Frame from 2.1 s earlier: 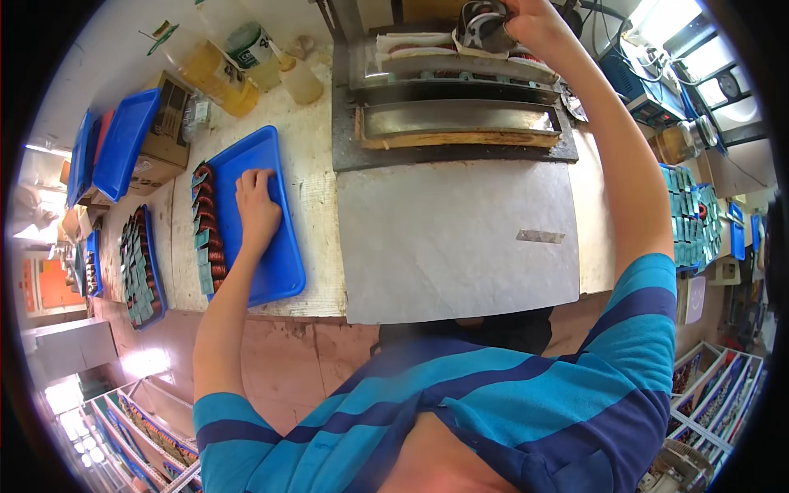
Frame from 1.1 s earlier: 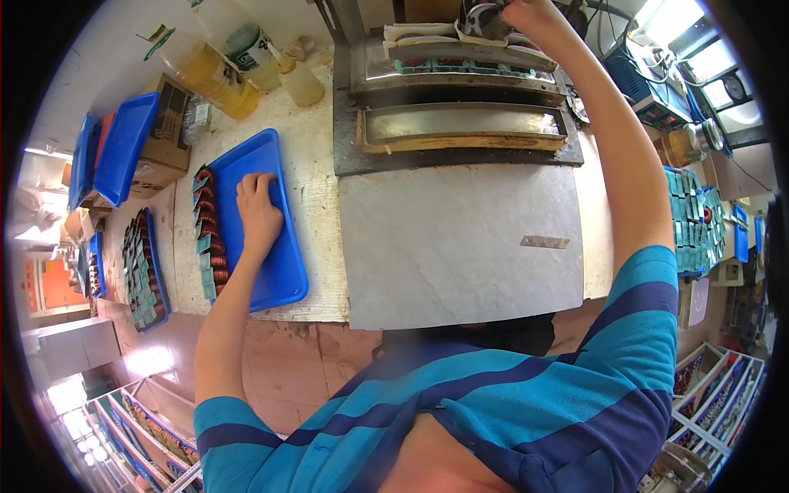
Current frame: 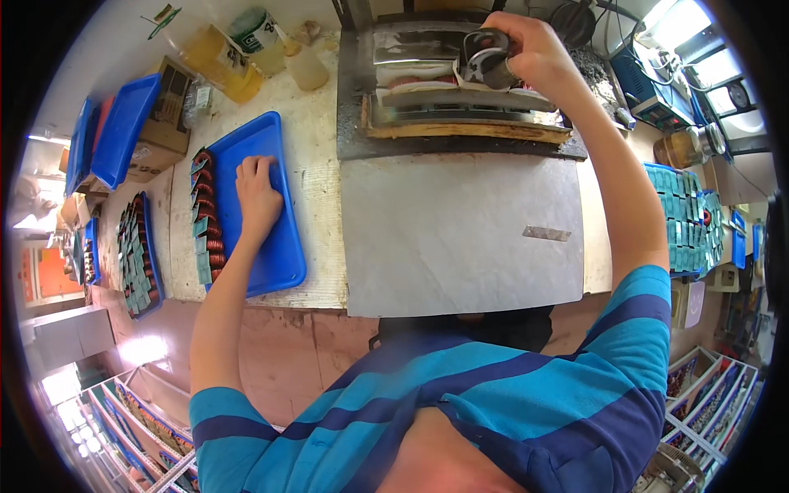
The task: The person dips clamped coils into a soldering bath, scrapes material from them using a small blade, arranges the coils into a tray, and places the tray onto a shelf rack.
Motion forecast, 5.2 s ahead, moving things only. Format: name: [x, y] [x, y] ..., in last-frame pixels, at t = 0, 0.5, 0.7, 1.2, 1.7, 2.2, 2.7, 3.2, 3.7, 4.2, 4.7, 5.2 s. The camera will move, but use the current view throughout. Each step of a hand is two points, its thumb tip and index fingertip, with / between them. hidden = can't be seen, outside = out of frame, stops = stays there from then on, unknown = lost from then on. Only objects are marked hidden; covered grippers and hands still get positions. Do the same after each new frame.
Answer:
wide metal spring clamp: [473, 89] [478, 30] [479, 32] [480, 28] [477, 25] [501, 64] [546, 175] [547, 207] [533, 204] [460, 233] [447, 244] [467, 195]
pair of copper coils on green bases: hidden [507, 58] [508, 60] [505, 57] [504, 51] [519, 110] [516, 220] [527, 251] [511, 246] [489, 273] [478, 278] [483, 263]
pair of copper coils on green bases: hidden [434, 53] [436, 54] [435, 50] [435, 45] [443, 58] [523, 124] [541, 137] [520, 139] [415, 248] [414, 266] [414, 258]
left hand: [264, 185]/[272, 161] [263, 185]/[270, 161] [263, 184]/[271, 161] [263, 185]/[271, 161] [263, 185]/[271, 161] [263, 181]/[271, 157] [324, 196]/[336, 164] [505, 329]/[527, 265] [502, 331]/[520, 264] [362, 300]/[382, 268] [384, 298]/[415, 278] [383, 290]/[419, 268]
right hand: [504, 61]/[480, 41] [507, 2]/outside [504, 3]/outside outside outside [563, 35]/[546, 8] [581, 183]/[576, 168] [563, 212]/[540, 194] [554, 213]/[530, 190] [482, 188]/[468, 189] [479, 193]/[454, 191] [493, 170]/[465, 145]

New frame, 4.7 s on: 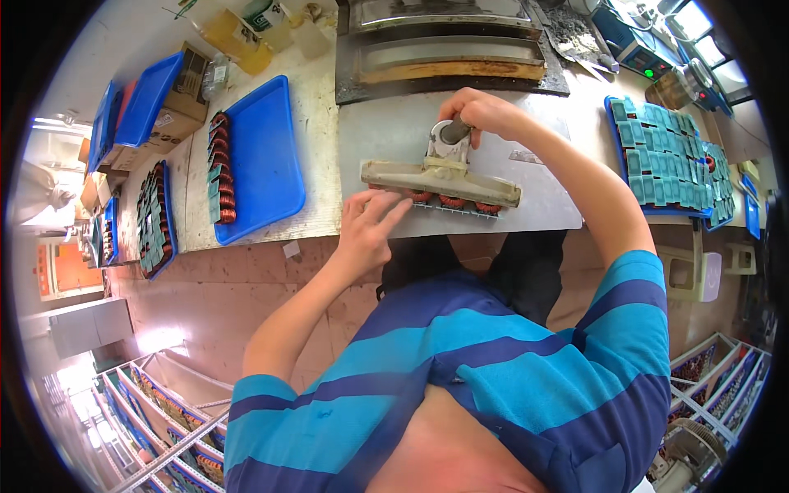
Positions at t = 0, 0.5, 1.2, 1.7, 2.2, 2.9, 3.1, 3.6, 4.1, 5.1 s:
wide metal spring clamp: [443, 179] [455, 128] [449, 124] stops
pair of copper coils on green bases: [471, 205] [473, 186] [449, 185] [633, 159] [704, 145] [701, 153] [702, 147] hidden hidden hidden
pair of copper coils on green bases: [409, 197] [406, 182] [407, 188] [406, 190] [397, 197] [399, 197] [397, 196] [397, 189] [366, 201] [712, 189]
left hand: [381, 228]/[407, 202] [377, 216]/[409, 189] [388, 204]/[420, 176] [389, 210]/[415, 181] [381, 215]/[404, 186] [381, 214]/[407, 184] [380, 216]/[404, 186] [363, 219]/[364, 179] [365, 221]/[363, 180] [429, 213]/[451, 186]
right hand: [465, 124]/[444, 126] [474, 99]/[447, 81] [465, 201]/[449, 173] [632, 174]/[614, 132] [710, 139]/[705, 129] [702, 146]/[701, 143] [704, 138]/[701, 130] [501, 183]/[473, 142] [387, 208]/[372, 179] [717, 185]/[715, 174]

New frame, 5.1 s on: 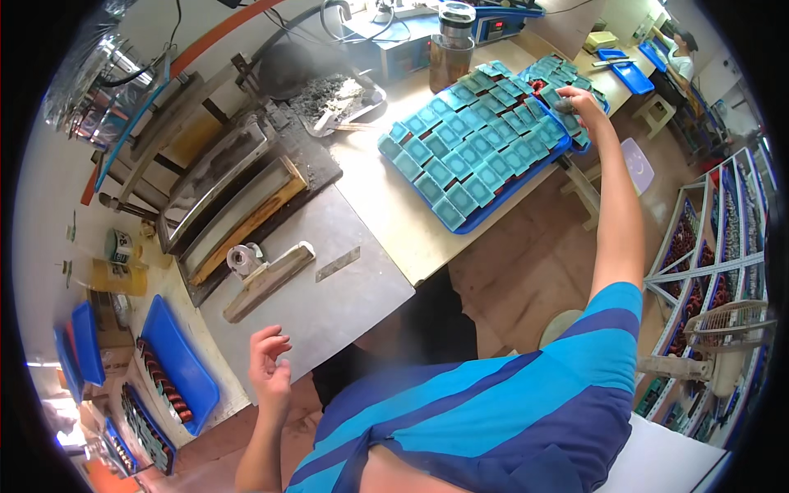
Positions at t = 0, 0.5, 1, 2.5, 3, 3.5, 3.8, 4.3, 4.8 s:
wide metal spring clamp: [268, 279] [268, 279] [268, 279] [268, 279] [268, 279] [271, 282] [274, 296] [272, 321] [265, 330]
left hand: [285, 363]/[284, 337] [284, 359]/[285, 334] [283, 364]/[283, 340] [337, 324]/[351, 305] [289, 336]/[304, 312] [254, 313]/[259, 301] [254, 318]/[257, 314] [261, 349]/[256, 334] [183, 431]/[170, 426]
right hand: [565, 100]/[559, 90] [560, 100]/[554, 99] [561, 97]/[552, 93] [394, 242]/[371, 231] [428, 293]/[404, 289] [349, 281]/[325, 270] [381, 271]/[356, 260] [307, 308]/[262, 288] [278, 347]/[242, 342]

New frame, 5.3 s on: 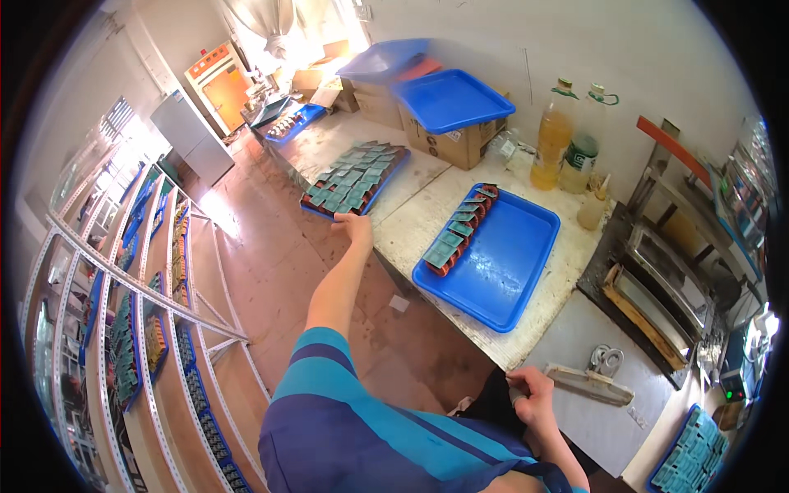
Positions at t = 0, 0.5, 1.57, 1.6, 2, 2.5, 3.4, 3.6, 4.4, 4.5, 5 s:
wide metal spring clamp: [592, 382] [592, 382] [592, 382] [592, 382] [592, 382] [592, 382] [592, 382] [592, 382] [615, 379] [621, 376] [640, 391]
blue tray with one row of coils: [488, 255] [488, 255] [460, 245] [457, 242] [424, 228] [431, 222] [416, 200] [424, 203] stops
blue tray filled with coils: [356, 179] [361, 166] stops
left hand: [360, 219]/[339, 215] [347, 207]/[327, 200] [413, 216]/[419, 207] [406, 214]/[411, 205] [378, 200]/[382, 192] [455, 261]/[480, 253] [448, 226]/[467, 210] [439, 223]/[457, 205] [560, 361]/[583, 369] [568, 357]/[591, 363] [613, 414]/[633, 419]
right hand: [518, 393]/[512, 376] [517, 395]/[511, 379] [514, 382]/[511, 369] [513, 382]/[510, 369] [514, 387]/[511, 372] [516, 386]/[512, 371] [515, 385]/[511, 369] [504, 383]/[502, 366] [624, 444]/[633, 431] [629, 459]/[639, 446] unknown

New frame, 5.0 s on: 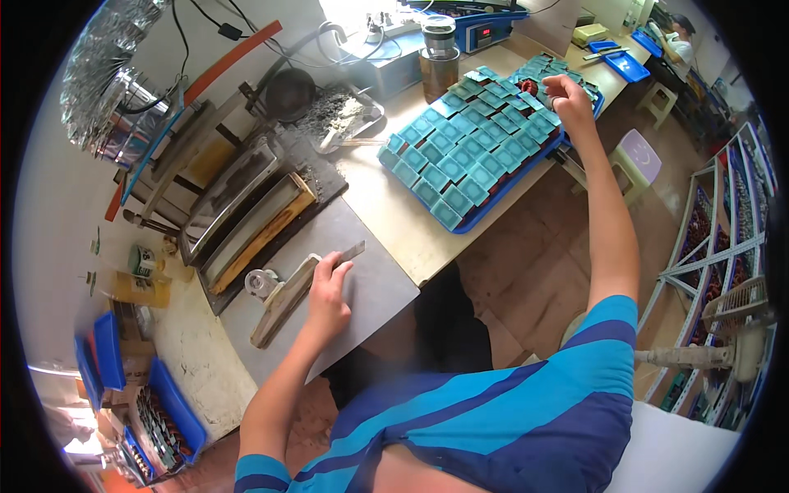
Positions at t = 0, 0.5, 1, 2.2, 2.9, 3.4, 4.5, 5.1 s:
blue tray heaped with green-based coils: [472, 147] [471, 152] [475, 152] [452, 248] [459, 244] [471, 246] [297, 332] [302, 341]
left hand: [339, 295]/[352, 267] [402, 228]/[393, 192] [423, 212]/[424, 170] [379, 254]/[364, 226] [378, 244]/[370, 219] [387, 249]/[382, 225] [239, 379]/[232, 363] [238, 383]/[231, 364]
right hand: [555, 98]/[544, 82] [530, 94]/[522, 83] [529, 98]/[529, 96] [567, 218]/[541, 207] [546, 214]/[529, 200] [554, 214]/[536, 198] [310, 291]/[304, 278] [319, 293]/[310, 280]

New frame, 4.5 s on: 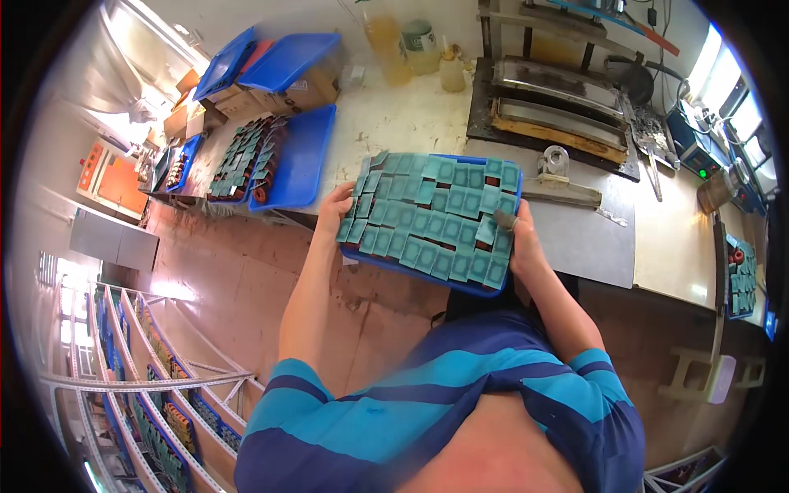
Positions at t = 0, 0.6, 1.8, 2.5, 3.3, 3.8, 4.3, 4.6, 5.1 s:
blue tray heaped with green-based coils: [430, 219] [431, 224] [447, 202] [441, 212] [363, 312] [313, 345] [289, 328] [216, 332] [189, 315]
left hand: [355, 199]/[361, 182] [351, 201]/[360, 183] [364, 189]/[368, 173] [361, 191]/[368, 182] [310, 357]/[308, 349] [298, 392]/[298, 389] [292, 368]/[291, 364] [213, 370]/[212, 368] [190, 353]/[190, 353]
right hand: [498, 212]/[500, 197] [502, 221]/[502, 204] [511, 206]/[501, 184] [514, 202]/[504, 183] [391, 246]/[366, 236] [315, 293]/[303, 294] [266, 289]/[267, 283] [206, 276]/[215, 281] [179, 267]/[192, 278]

